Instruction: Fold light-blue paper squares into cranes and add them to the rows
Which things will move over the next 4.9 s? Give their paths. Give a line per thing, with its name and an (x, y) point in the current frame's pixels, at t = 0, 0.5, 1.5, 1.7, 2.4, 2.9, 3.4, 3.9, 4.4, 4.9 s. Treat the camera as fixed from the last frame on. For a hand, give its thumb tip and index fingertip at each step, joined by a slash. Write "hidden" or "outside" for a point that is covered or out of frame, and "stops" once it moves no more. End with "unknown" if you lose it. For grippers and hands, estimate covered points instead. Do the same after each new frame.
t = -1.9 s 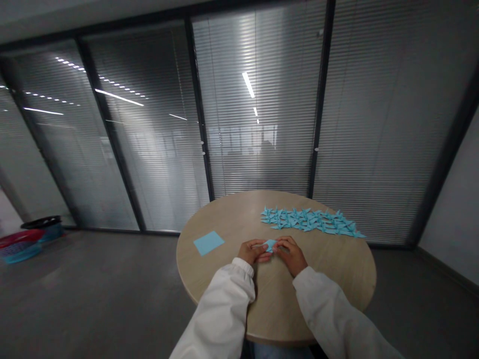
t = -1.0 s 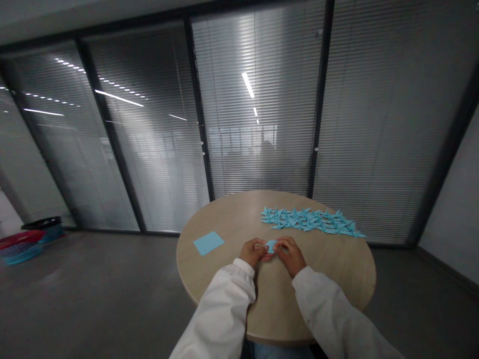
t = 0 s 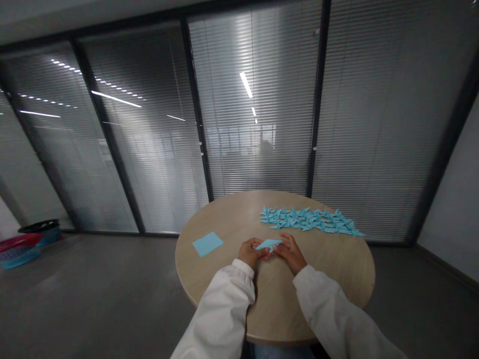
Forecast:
left hand: (271, 250)/(264, 245) (272, 251)/(265, 245) (274, 257)/(272, 250) (274, 254)/(272, 251) (274, 252)/(273, 253) (272, 248)/(272, 251) stops
right hand: (275, 247)/(280, 236) (274, 250)/(279, 236) (276, 247)/(272, 242) (275, 247)/(270, 243) (275, 248)/(272, 248) (275, 248)/(271, 248) (277, 250)/(269, 247) (274, 247)/(274, 249) stops

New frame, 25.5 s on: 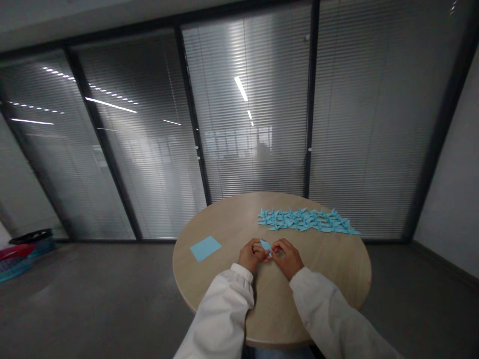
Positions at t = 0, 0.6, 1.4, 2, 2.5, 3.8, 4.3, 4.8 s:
partly folded light-blue paper crane: (268, 248) (267, 247) (264, 247) (268, 249) (269, 252) (267, 255) (267, 259) (266, 261)
left hand: (270, 253)/(265, 243) (269, 252)/(266, 244) (269, 247)/(264, 242) (267, 249)/(264, 242) (268, 248)/(264, 248) (271, 251)/(266, 252) (269, 249)/(268, 250) (266, 244)/(264, 253)
right hand: (274, 252)/(272, 251) (273, 251)/(270, 252) (270, 252)/(271, 256) (270, 250)/(270, 247) (268, 255)/(272, 253) (267, 263)/(269, 257) (266, 263)/(268, 265) (265, 266)/(268, 267)

